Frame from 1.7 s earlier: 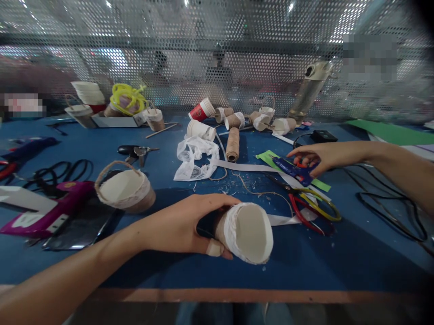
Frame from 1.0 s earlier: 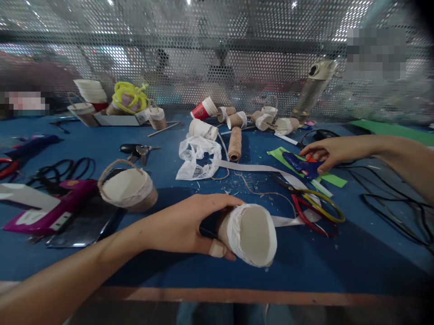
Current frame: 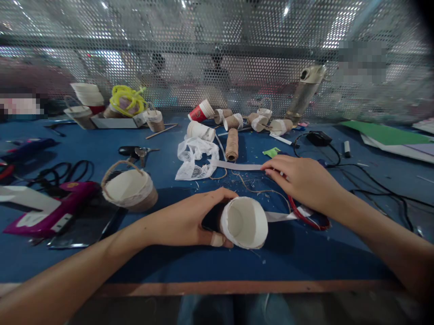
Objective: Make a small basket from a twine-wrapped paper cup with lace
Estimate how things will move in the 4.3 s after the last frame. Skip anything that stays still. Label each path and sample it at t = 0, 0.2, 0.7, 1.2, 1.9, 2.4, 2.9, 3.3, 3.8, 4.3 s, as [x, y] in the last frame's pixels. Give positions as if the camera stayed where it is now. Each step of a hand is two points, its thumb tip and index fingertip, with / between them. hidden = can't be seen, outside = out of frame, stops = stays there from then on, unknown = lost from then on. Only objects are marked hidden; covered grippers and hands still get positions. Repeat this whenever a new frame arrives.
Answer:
twine-wrapped paper cup with lace rim: [243, 222] [244, 230] [243, 230] [244, 220] [240, 199] [234, 184] [221, 165] [240, 198] [246, 214] [239, 214]
short piece of jute twine: hidden hidden hidden [248, 145] [250, 159] [272, 136] [276, 136] [284, 155] [295, 186] [276, 230]
crumpled white lace strip: [197, 158] [197, 158] [197, 158] [206, 154] [204, 161] [202, 160] [208, 166] stops
left hand: [230, 249]/[241, 205] [226, 253]/[242, 210] [227, 255]/[241, 210] [232, 247]/[241, 202] [235, 227]/[236, 186] [234, 209]/[232, 174] [224, 185]/[214, 158] [234, 221]/[235, 186] [233, 234]/[241, 200] [218, 173]/[228, 182]
right hand: [268, 172]/[262, 173] [247, 183]/[242, 181] [229, 177]/[228, 176] [257, 150]/[255, 153] [256, 159]/[254, 164] [286, 139]/[283, 143] [292, 141]/[288, 143] [298, 155]/[294, 157] [306, 170]/[301, 173] [280, 212]/[275, 219]

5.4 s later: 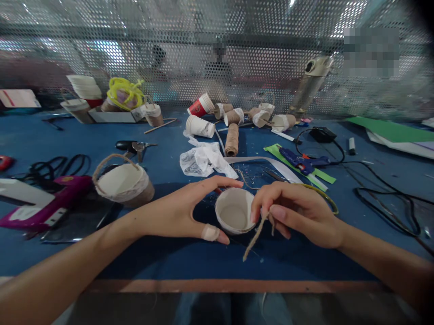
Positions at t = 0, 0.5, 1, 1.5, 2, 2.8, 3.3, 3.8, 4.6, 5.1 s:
twine-wrapped paper cup with lace rim: [235, 211] [236, 210] [240, 210] [244, 212] [249, 211] [242, 213] stops
short piece of jute twine: [260, 227] [271, 191] [261, 188] [286, 180] [299, 175] [276, 211] [254, 208] [258, 217] [251, 185] [250, 186]
left hand: [228, 244]/[243, 188] [231, 246]/[242, 182] [237, 245]/[241, 192] [242, 243]/[246, 195] [246, 241]/[249, 192] [238, 251]/[244, 188] [239, 224]/[247, 221] [249, 240]/[249, 237] [233, 204]/[233, 204] [230, 203]/[231, 206]
right hand: [271, 210]/[265, 217] [286, 175]/[281, 185] [285, 180]/[279, 185] [306, 190]/[272, 201] [300, 194]/[285, 185] [284, 193]/[269, 193] [266, 196]/[251, 190] [272, 202]/[250, 195] [268, 196]/[265, 196] [264, 195]/[265, 195]

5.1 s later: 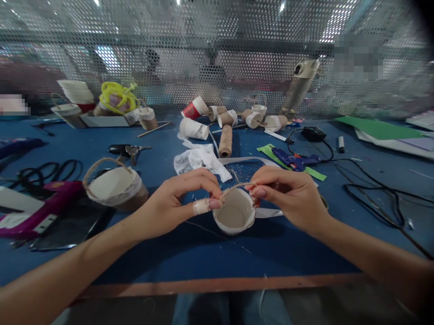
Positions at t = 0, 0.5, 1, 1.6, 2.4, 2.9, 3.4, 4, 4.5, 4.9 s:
short piece of jute twine: [238, 185] [234, 191] [234, 198] [237, 196] [242, 208] [239, 214] [239, 184] [236, 183] [235, 190] [235, 195]
left hand: [220, 203]/[221, 206] [219, 203]/[220, 208] [219, 211]/[220, 213] [219, 211]/[220, 210] [226, 227]/[222, 222] [232, 238]/[225, 234] [219, 205]/[219, 203] [214, 199]/[218, 196] [216, 202]/[218, 205] [219, 209]/[219, 208]
right hand: [251, 194]/[252, 194] [248, 197]/[246, 197] [248, 205]/[246, 206] [255, 201]/[250, 201] [256, 195]/[254, 199] [253, 192]/[254, 200] [261, 188]/[254, 190] [253, 198]/[252, 200] [254, 202]/[251, 204] [251, 205]/[249, 205]

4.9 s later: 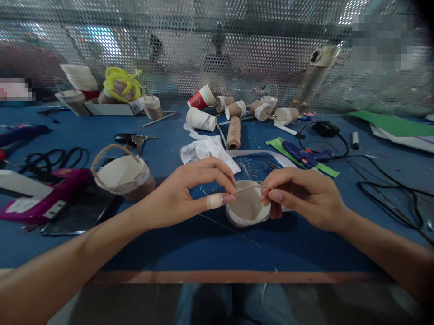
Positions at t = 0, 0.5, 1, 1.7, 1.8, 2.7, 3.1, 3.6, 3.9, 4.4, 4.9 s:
short piece of jute twine: [251, 187] [250, 184] [251, 185] [252, 168] [252, 168] [256, 183] [254, 173] [255, 166] [256, 168] [254, 171] [253, 184]
left hand: [233, 201]/[233, 200] [230, 200]/[231, 201] [232, 198]/[234, 199] [234, 199]/[238, 202] [232, 200]/[238, 203] [236, 211]/[243, 211] [235, 204]/[240, 207] [232, 190]/[237, 189] [231, 192]/[236, 191] [233, 194]/[236, 195] [234, 200]/[238, 203]
right hand: [268, 197]/[265, 197] [267, 196]/[262, 197] [272, 200]/[263, 194] [270, 184]/[264, 181] [270, 185]/[264, 183] [279, 189]/[273, 187] [271, 190]/[269, 181] [271, 193]/[265, 192] [269, 198]/[266, 195] [266, 202]/[269, 199] [267, 201]/[267, 200]

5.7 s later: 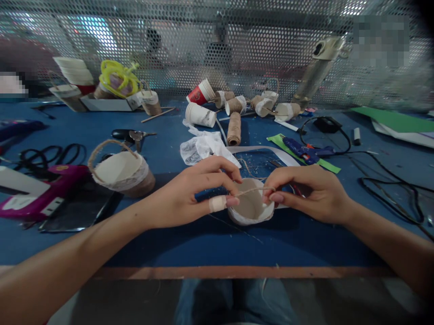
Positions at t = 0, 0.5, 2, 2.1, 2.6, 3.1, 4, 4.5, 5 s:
twine-wrapped paper cup with lace rim: [250, 201] [251, 202] [254, 204] [253, 204] [256, 204] [254, 206] [253, 208] [255, 212] [256, 211]
short piece of jute twine: [252, 190] [253, 194] [253, 189] [253, 189] [255, 192] [256, 196] [256, 187] [260, 191] [261, 197]
left hand: [235, 202]/[238, 204] [238, 219]/[237, 207] [233, 199]/[239, 205] [232, 198]/[240, 204] [233, 202]/[244, 204] [236, 203]/[240, 209] [238, 197]/[247, 202] [241, 199]/[244, 206] [241, 214]/[253, 214]
right hand: [269, 200]/[266, 199] [273, 203]/[270, 202] [269, 199]/[267, 200] [270, 199]/[266, 201] [269, 202]/[267, 201] [273, 199]/[273, 206] [271, 195]/[267, 200] [277, 203]/[268, 205] [274, 207]/[267, 206]

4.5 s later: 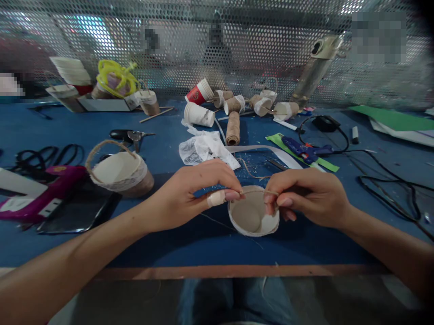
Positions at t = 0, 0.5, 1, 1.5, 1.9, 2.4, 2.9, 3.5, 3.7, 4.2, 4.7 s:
twine-wrapped paper cup with lace rim: [254, 211] [255, 210] [255, 210] [255, 210] [255, 210] [255, 209] [254, 208] [254, 208] [251, 201] stops
short piece of jute twine: [258, 190] [259, 196] [259, 195] [258, 193] [258, 196] [258, 196] [258, 195] [256, 199] [253, 190] [252, 190] [252, 193]
left hand: [240, 198]/[243, 205] [240, 214]/[251, 213] [239, 215]/[251, 215] [239, 212]/[249, 214] [238, 211]/[242, 215] [237, 214]/[244, 213] [240, 231]/[237, 212] [241, 233]/[234, 211] [241, 225]/[237, 202] [238, 226]/[234, 202] [236, 227]/[231, 205]
right hand: [275, 202]/[267, 204] [272, 206]/[266, 205] [272, 205]/[265, 200] [271, 204]/[265, 201] [272, 205]/[265, 204] [272, 205]/[268, 208] [273, 204]/[272, 211] [274, 207]/[270, 214] [271, 199]/[268, 207] [268, 196]/[270, 206] [268, 201]/[266, 208]

